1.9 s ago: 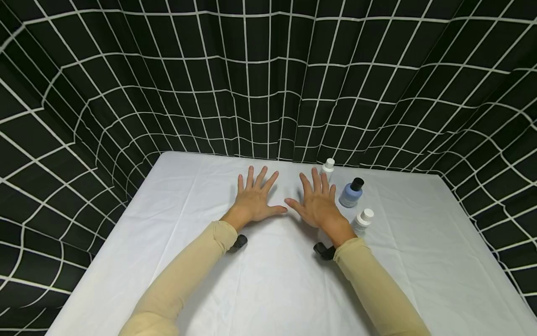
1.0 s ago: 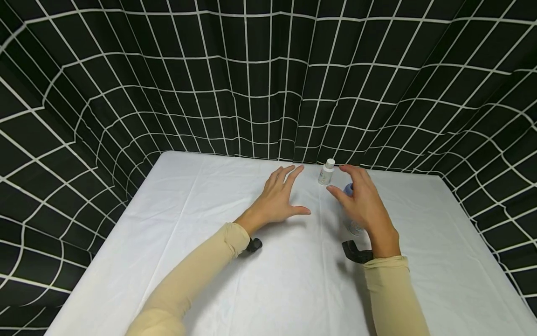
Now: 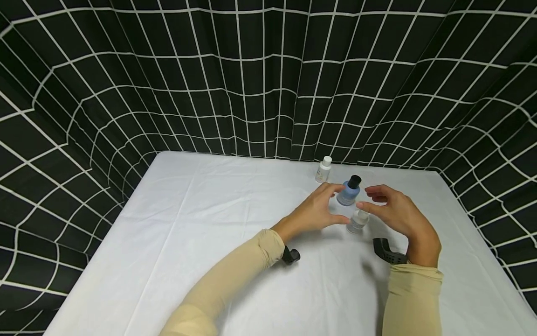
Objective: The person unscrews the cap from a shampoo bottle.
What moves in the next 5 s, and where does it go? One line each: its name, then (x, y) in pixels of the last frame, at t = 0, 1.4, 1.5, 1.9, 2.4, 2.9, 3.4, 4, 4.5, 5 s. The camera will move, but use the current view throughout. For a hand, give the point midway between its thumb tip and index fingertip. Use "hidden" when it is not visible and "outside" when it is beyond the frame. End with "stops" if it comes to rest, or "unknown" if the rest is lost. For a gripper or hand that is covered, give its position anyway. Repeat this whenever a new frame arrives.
white plastic bottle: (358, 221) (354, 213) (352, 211) (341, 201) (319, 192) (303, 185) (298, 184) stops
white screw cap: (364, 212) (361, 204) (359, 202) (347, 192) (324, 185) (307, 177) (301, 175) stops
left hand: (353, 204) (366, 215) (364, 213) (351, 205) (330, 195) (314, 186) (310, 185) stops
right hand: (366, 196) (360, 208) (358, 206) (347, 195) (327, 187) (308, 180) (302, 177) stops

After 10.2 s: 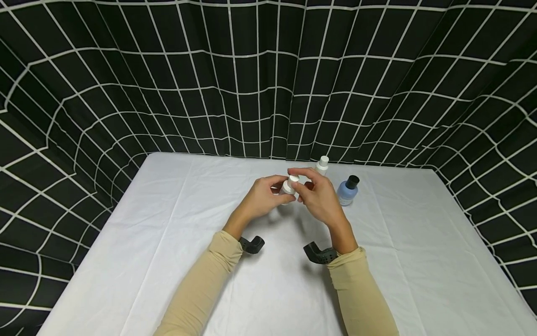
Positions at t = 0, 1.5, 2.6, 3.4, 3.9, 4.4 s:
white plastic bottle: (287, 190) (289, 191) (266, 168) (230, 159) (220, 171) (219, 175)
white screw cap: (294, 178) (296, 178) (287, 178) (260, 182) (242, 179) (238, 183)
left hand: (299, 190) (300, 191) (276, 169) (242, 158) (230, 168) (228, 171)
right hand: (295, 177) (296, 178) (292, 178) (263, 182) (245, 180) (242, 185)

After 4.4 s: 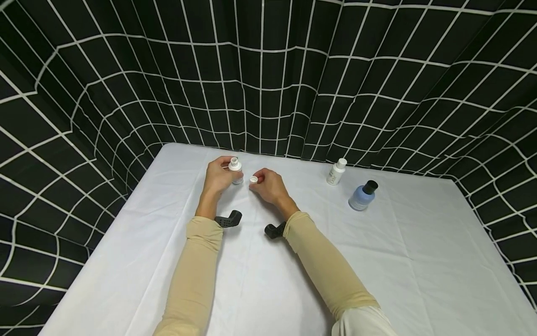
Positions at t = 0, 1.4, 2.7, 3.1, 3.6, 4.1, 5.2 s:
white plastic bottle: (336, 174) (336, 174) (336, 174) (336, 174) (337, 172) (334, 171) (316, 175)
white screw cap: (342, 162) (342, 162) (342, 162) (342, 163) (343, 163) (340, 162) (320, 165)
left hand: (244, 167) (251, 149) (338, 160) (342, 164) (344, 171) (341, 170) (328, 176)
right hand: (258, 182) (281, 174) (355, 146) (350, 152) (346, 161) (343, 160) (322, 164)

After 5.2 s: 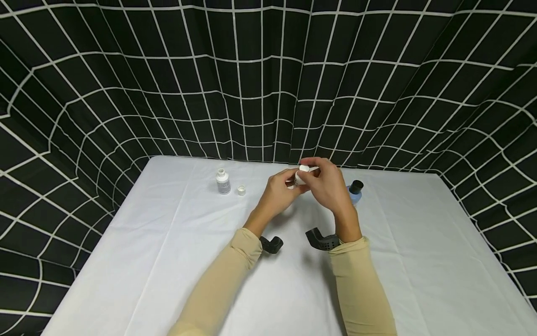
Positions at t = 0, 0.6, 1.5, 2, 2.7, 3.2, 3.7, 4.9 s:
white plastic bottle: (300, 178) (295, 181) (291, 181) (290, 183) (290, 180) (291, 182) (290, 181) (287, 179)
white screw cap: (304, 168) (300, 172) (299, 170) (297, 172) (297, 168) (298, 170) (293, 170) (293, 168)
left hand: (313, 179) (307, 180) (305, 181) (304, 183) (304, 184) (305, 184) (304, 182) (302, 181)

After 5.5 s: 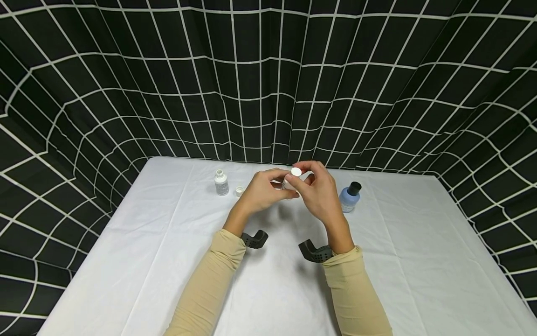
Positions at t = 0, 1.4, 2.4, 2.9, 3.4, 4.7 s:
white plastic bottle: (288, 184) (286, 182) (285, 183) (285, 183) (256, 167) (216, 197)
white screw cap: (296, 172) (291, 170) (293, 171) (296, 171) (281, 176) (232, 209)
left hand: (303, 185) (300, 184) (299, 185) (297, 185) (266, 168) (225, 197)
right hand: (296, 172) (294, 169) (294, 169) (295, 171) (285, 176) (235, 212)

